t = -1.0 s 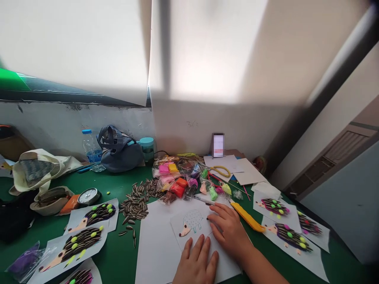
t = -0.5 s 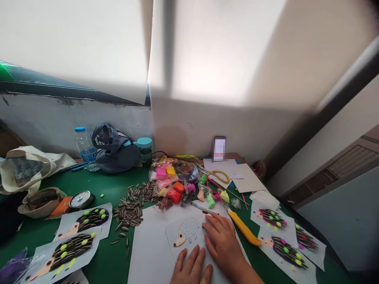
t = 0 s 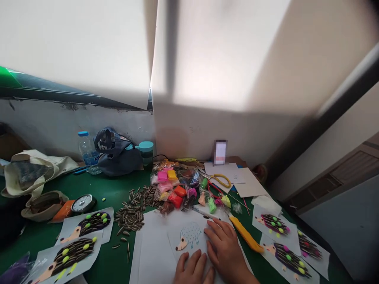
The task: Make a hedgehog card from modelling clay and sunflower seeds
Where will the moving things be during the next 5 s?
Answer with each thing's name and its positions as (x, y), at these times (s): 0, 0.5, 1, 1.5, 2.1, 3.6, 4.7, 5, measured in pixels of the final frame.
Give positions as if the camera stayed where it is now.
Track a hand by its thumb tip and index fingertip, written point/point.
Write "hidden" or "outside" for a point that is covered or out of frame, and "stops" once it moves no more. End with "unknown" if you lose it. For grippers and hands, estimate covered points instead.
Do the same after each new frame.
white card with hedgehog drawing: (188, 239) (189, 239) (189, 243) (189, 245) (189, 245) (183, 254) stops
small dark clay piece: (206, 217) (206, 217) (206, 217) hidden hidden (191, 228) (190, 244) (190, 243)
left hand: (211, 272)/(213, 269) outside/(212, 269) outside/(216, 270) outside/(215, 271) outside/(216, 270) outside/(215, 280) outside/(213, 280) outside/(214, 281)
right hand: (212, 240)/(204, 232) (211, 244)/(203, 234) (212, 242)/(204, 232) (211, 244)/(203, 234) (214, 244)/(205, 236) (196, 227)/(190, 224) (195, 245)/(193, 247) (196, 246)/(192, 246)

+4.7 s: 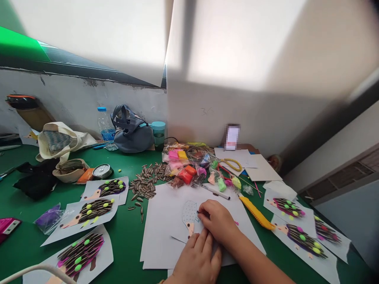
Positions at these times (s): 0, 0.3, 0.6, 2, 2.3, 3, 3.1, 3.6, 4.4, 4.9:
left hand: (224, 271)/(220, 244) (226, 274)/(221, 245) (225, 275)/(220, 245) outside/(219, 242) outside/(218, 240) outside/(218, 240) outside/(217, 240) outside/(218, 239) outside/(218, 240) outside/(218, 240)
right hand: (203, 213)/(201, 215) (203, 215)/(200, 214) (206, 214)/(196, 213) (218, 205)/(211, 197) (209, 209)/(199, 205) (209, 214)/(197, 211) (211, 214)/(198, 211) (212, 216)/(199, 214) (211, 211)/(199, 202) (213, 212)/(199, 207)

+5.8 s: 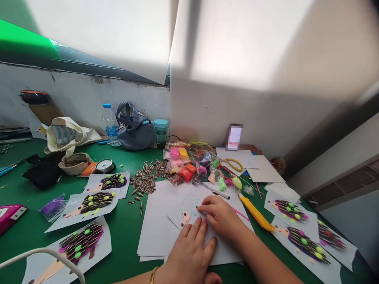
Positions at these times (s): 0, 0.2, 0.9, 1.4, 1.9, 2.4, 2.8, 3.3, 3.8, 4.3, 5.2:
right hand: (210, 213)/(197, 211) (211, 213)/(197, 208) (209, 213)/(196, 209) (209, 212)/(196, 208) (211, 213)/(197, 209) (210, 214)/(197, 210) (210, 214)/(197, 211) (211, 212)/(197, 206) (211, 214)/(197, 212) (212, 214)/(197, 209) (218, 200)/(208, 188)

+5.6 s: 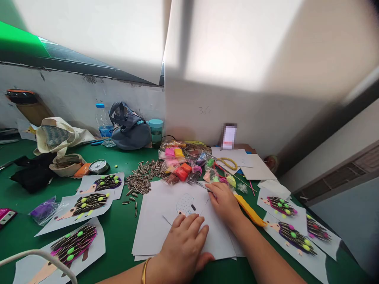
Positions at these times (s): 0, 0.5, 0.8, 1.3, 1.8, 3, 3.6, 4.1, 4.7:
white card with hedgehog drawing: (185, 208) (185, 217) (193, 222) stops
plastic bag of dark clay: hidden (192, 180) (198, 185) (198, 205) (198, 208) (197, 209) (197, 211) (197, 213) (197, 215)
left hand: (212, 257)/(209, 228) (191, 214)/(194, 206) (187, 203)/(187, 197) (187, 202)/(189, 200) (188, 205)/(193, 203) (187, 209)/(188, 210) (187, 209)/(186, 214) (185, 205)/(186, 213) (186, 206)/(186, 208)
right hand: (211, 193)/(205, 186) (192, 179)/(187, 177) (202, 188)/(197, 180) (194, 210)/(190, 193) (194, 213)/(189, 195) (194, 210)/(188, 194) (194, 212)/(188, 195) (194, 214)/(185, 204) (192, 217)/(188, 209)

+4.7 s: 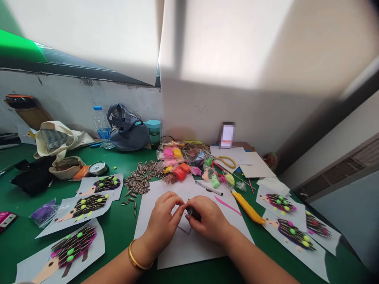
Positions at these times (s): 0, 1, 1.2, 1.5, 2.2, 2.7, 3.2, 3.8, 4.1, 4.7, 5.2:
white card with hedgehog drawing: (184, 221) (184, 221) (184, 221) (184, 221) (184, 221) (184, 221) (179, 209) (185, 206) stops
plastic bag of dark clay: (194, 213) (200, 201) (207, 188) (208, 178) (208, 183) stops
left hand: (183, 205)/(184, 207) (179, 197)/(183, 199) (178, 196)/(180, 190) (180, 197)/(178, 197) (187, 203)/(184, 194) (171, 194)/(175, 184) (166, 199)/(177, 186) (189, 235)/(195, 219) (191, 236)/(195, 216) stops
right hand: (190, 215)/(186, 208) (197, 202)/(196, 191) (205, 192)/(202, 183) (207, 190)/(202, 181) (188, 212)/(187, 202) (202, 197)/(199, 198) (198, 199)/(195, 199) (198, 197)/(195, 197) (199, 196)/(195, 195) (206, 201)/(195, 199) (209, 206)/(194, 199)

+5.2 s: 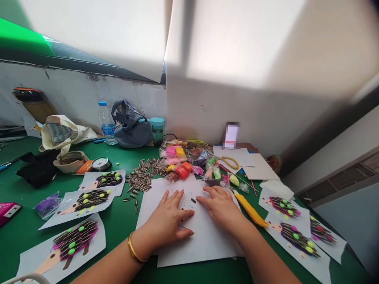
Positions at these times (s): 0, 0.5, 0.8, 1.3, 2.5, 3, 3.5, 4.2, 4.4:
small dark clay piece: hidden hidden hidden hidden (197, 191) (194, 206) stops
left hand: (189, 236)/(194, 215) (189, 236)/(194, 214) (189, 236)/(194, 213) (189, 236)/(194, 213) (195, 242)/(196, 211) (190, 220)/(187, 200) (193, 227)/(193, 206) stops
right hand: (211, 205)/(195, 198) (212, 207)/(196, 192) (212, 205)/(198, 191) (208, 207)/(196, 194) (199, 194)/(198, 191) (198, 204)/(196, 206) (197, 205)/(196, 207) (202, 208)/(194, 205) (203, 206)/(196, 204)

